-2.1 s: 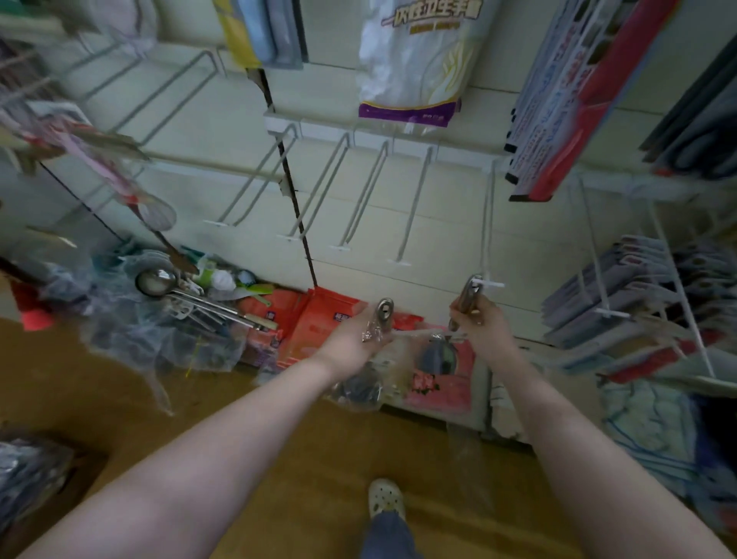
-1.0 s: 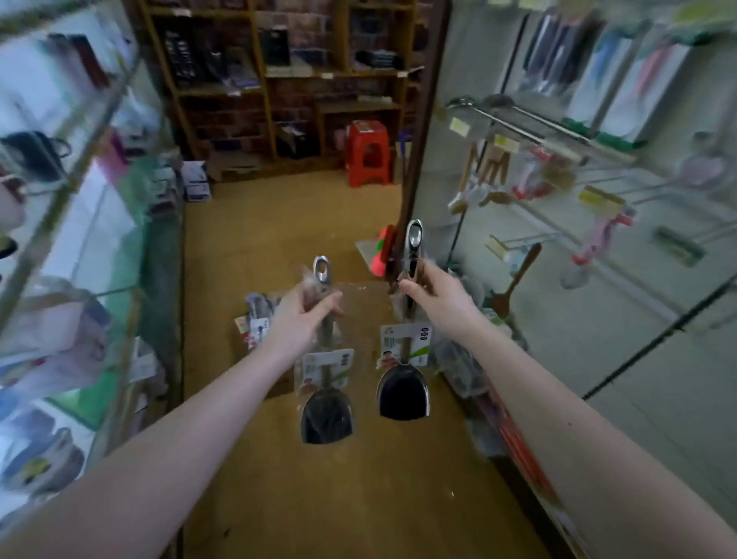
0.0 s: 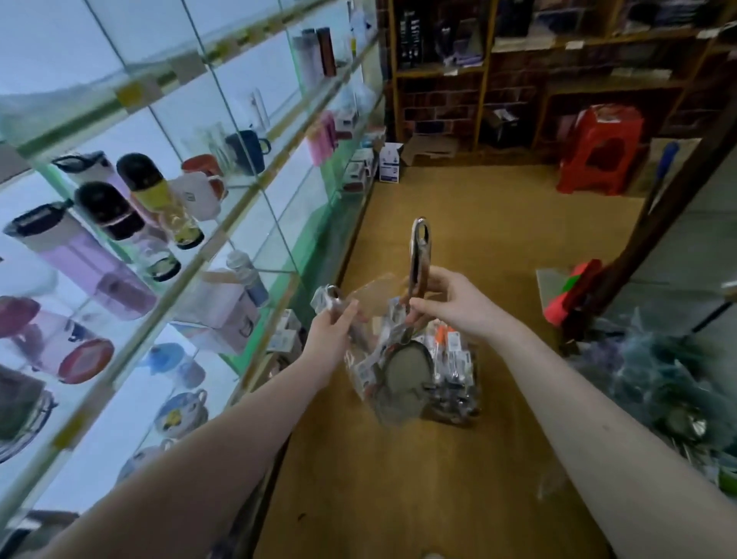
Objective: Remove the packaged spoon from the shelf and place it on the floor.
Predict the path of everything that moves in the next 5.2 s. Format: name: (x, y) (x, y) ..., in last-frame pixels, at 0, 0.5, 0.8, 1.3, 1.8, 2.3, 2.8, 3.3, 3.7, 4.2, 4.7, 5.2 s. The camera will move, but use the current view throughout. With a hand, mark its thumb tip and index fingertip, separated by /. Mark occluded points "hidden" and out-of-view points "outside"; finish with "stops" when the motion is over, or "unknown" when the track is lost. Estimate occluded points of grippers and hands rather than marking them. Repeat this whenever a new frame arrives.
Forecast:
steel spatula in plastic sleeve: (366, 367) (369, 321) (357, 283) (352, 292) (379, 327) (389, 351) stops
steel spatula with label card: (412, 317) (434, 307) (437, 305) (436, 333) (428, 357) (422, 370) (419, 370) (417, 372) (412, 353) stops
left hand: (355, 301)/(366, 312) (365, 262)/(371, 272) (351, 240)/(356, 251) (353, 258)/(357, 267) (387, 285)/(386, 294) (401, 302)/(395, 306) (400, 314)/(387, 300) (399, 342)/(402, 329) (406, 293)/(404, 294) (420, 208)/(425, 214) (404, 204)/(407, 206) (372, 237)/(373, 241)
right hand: (411, 302)/(406, 291) (422, 263)/(418, 251) (406, 249)/(405, 242) (408, 269)/(406, 266) (416, 303)/(417, 310) (412, 316)/(416, 327) (407, 330)/(409, 330) (406, 346)/(410, 342) (409, 297)/(413, 294) (437, 201)/(434, 201) (419, 203)/(418, 203) (398, 244)/(403, 247)

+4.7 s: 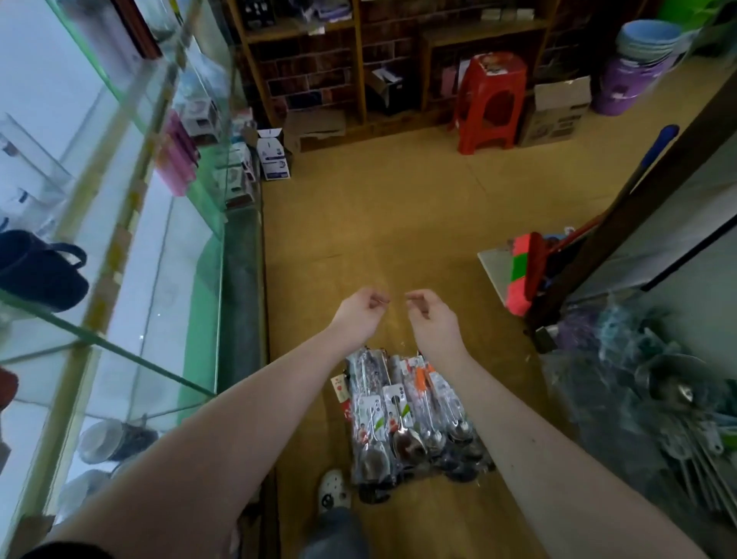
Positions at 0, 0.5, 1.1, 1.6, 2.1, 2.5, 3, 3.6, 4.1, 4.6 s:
steel spatula in plastic sleeve: (368, 420) (368, 420) (368, 420) (368, 420) (372, 419) (373, 416) (372, 420) (409, 362) (582, 302) outside
steel spatula with label card: (397, 409) (397, 409) (397, 409) (397, 409) (399, 411) (395, 407) (397, 408) (448, 356) (644, 328) outside
left hand: (382, 301)/(387, 301) (326, 332)/(329, 335) (353, 383)/(348, 377) (373, 388)/(354, 385) (363, 388)/(363, 388) (376, 385)/(366, 386) (383, 376)/(382, 391) (443, 317)/(441, 330) (684, 275)/(686, 269) unknown
right hand: (412, 300)/(405, 294) (372, 337)/(378, 333) (390, 402)/(394, 399) (387, 394)/(392, 379) (387, 398)/(398, 391) (384, 393)/(393, 393) (387, 397)/(395, 391) (439, 340)/(449, 339) (636, 289)/(673, 292) outside

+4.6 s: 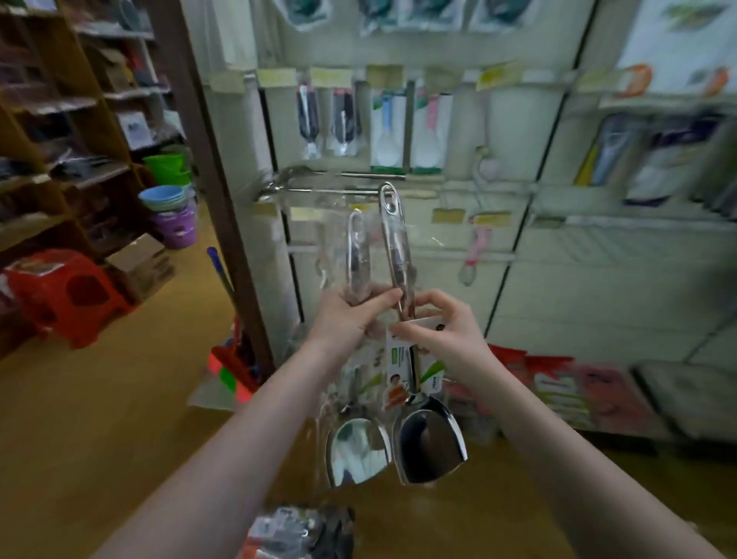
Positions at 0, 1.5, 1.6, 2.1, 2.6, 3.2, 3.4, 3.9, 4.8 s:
steel spatula in plastic sleeve: (357, 357) outside outside (708, 294) (711, 282) (701, 310) (698, 316) (696, 313) (688, 306)
steel spatula with label card: (410, 343) outside outside outside outside outside outside outside (722, 310)
left hand: (399, 292)/(401, 297) outside outside outside outside (731, 276)/(726, 281) (732, 283)/(721, 289) (730, 285)/(719, 291) (716, 280)/(705, 283)
right hand: (388, 327)/(399, 311) outside outside outside outside outside/(734, 286) outside/(735, 284) (733, 282)/(722, 283) (704, 281)/(698, 282)

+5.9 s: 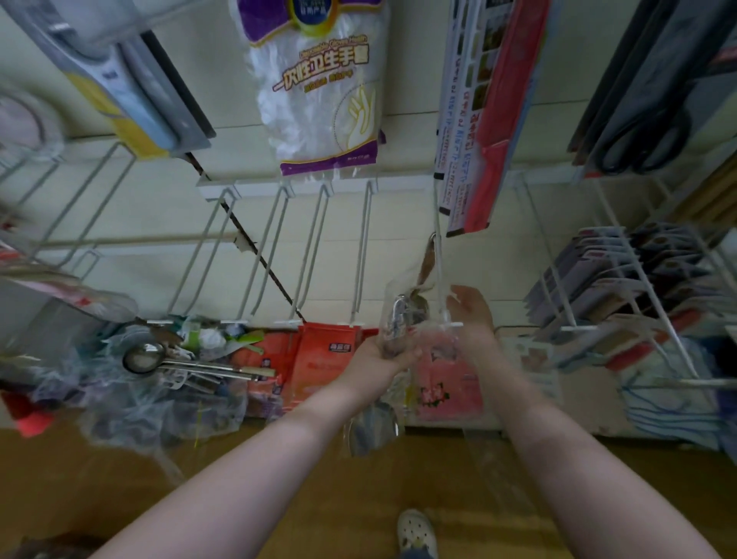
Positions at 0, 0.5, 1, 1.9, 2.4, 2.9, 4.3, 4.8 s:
steel spatula in plastic sleeve: (386, 380) (339, 469) outside (312, 542) (386, 484) (436, 447) (453, 395) (441, 316)
left hand: (421, 348)/(422, 342) (395, 407)/(402, 384) (376, 482)/(394, 437) (356, 339)/(423, 373) (345, 331)/(369, 349) (387, 361)/(394, 362) (389, 340)/(392, 335) (384, 327)/(382, 323)
right hand: (446, 304)/(445, 291) (415, 325)/(412, 304) (365, 470)/(353, 442) (359, 398)/(350, 386) (401, 369)/(405, 343) (423, 368)/(422, 360) (433, 324)/(430, 331) (435, 273)/(433, 289)

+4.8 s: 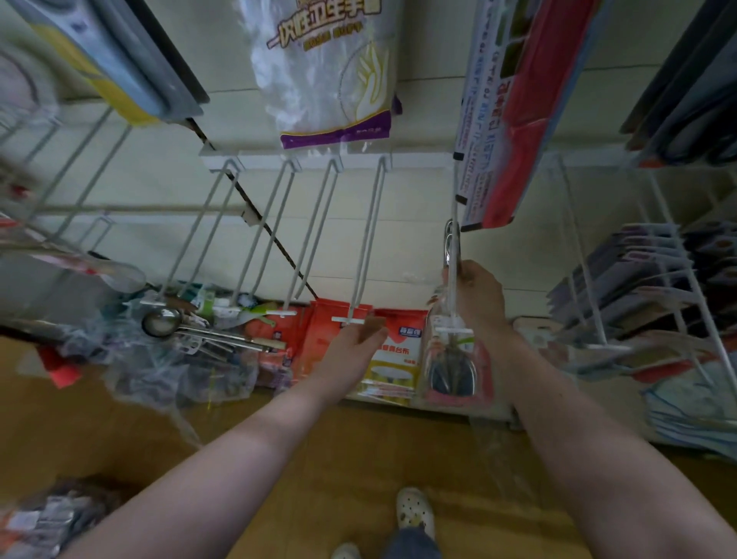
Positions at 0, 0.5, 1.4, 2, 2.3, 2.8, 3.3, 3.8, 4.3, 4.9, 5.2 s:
steel spatula in plastic sleeve: (450, 317) (439, 283) (448, 283) stops
left hand: (387, 324)/(386, 316) (378, 339)/(373, 328) (127, 539)/(133, 519) outside outside outside outside outside outside outside outside
right hand: (449, 265)/(446, 282) (455, 280)/(462, 268) (178, 505)/(184, 464) outside outside outside outside outside outside outside outside

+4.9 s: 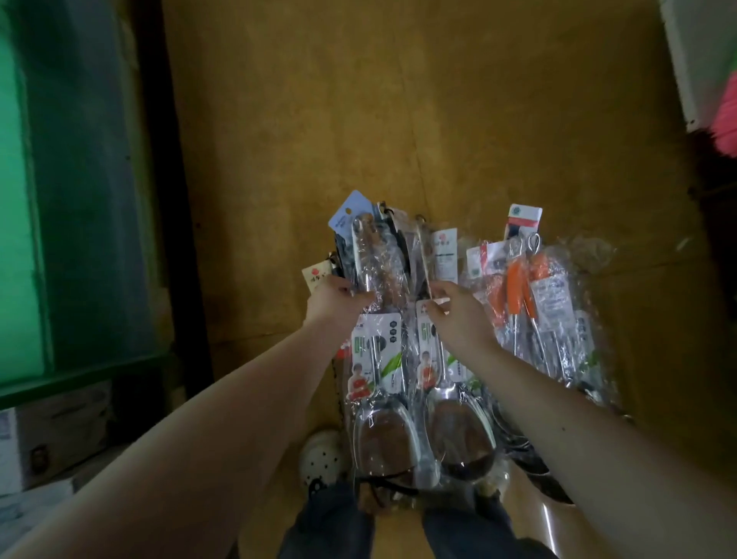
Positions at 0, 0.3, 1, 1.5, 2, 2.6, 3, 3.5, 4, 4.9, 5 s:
steel spatula in clear plastic bag: (375, 352) (377, 350) (378, 352) (390, 365) (435, 384) hidden hidden hidden hidden hidden hidden
steel spatula in loose plastic bag: (441, 349) (441, 346) (438, 350) (455, 376) (522, 376) hidden hidden hidden hidden hidden hidden
left hand: (370, 289)/(350, 282) (367, 287)/(360, 300) (347, 298)/(349, 297) (392, 279)/(385, 288) (443, 232)/(449, 309) unknown
right hand: (428, 297)/(430, 279) (422, 322)/(440, 294) (430, 336)/(454, 311) (445, 362)/(453, 338) (504, 346)/(524, 369) unknown

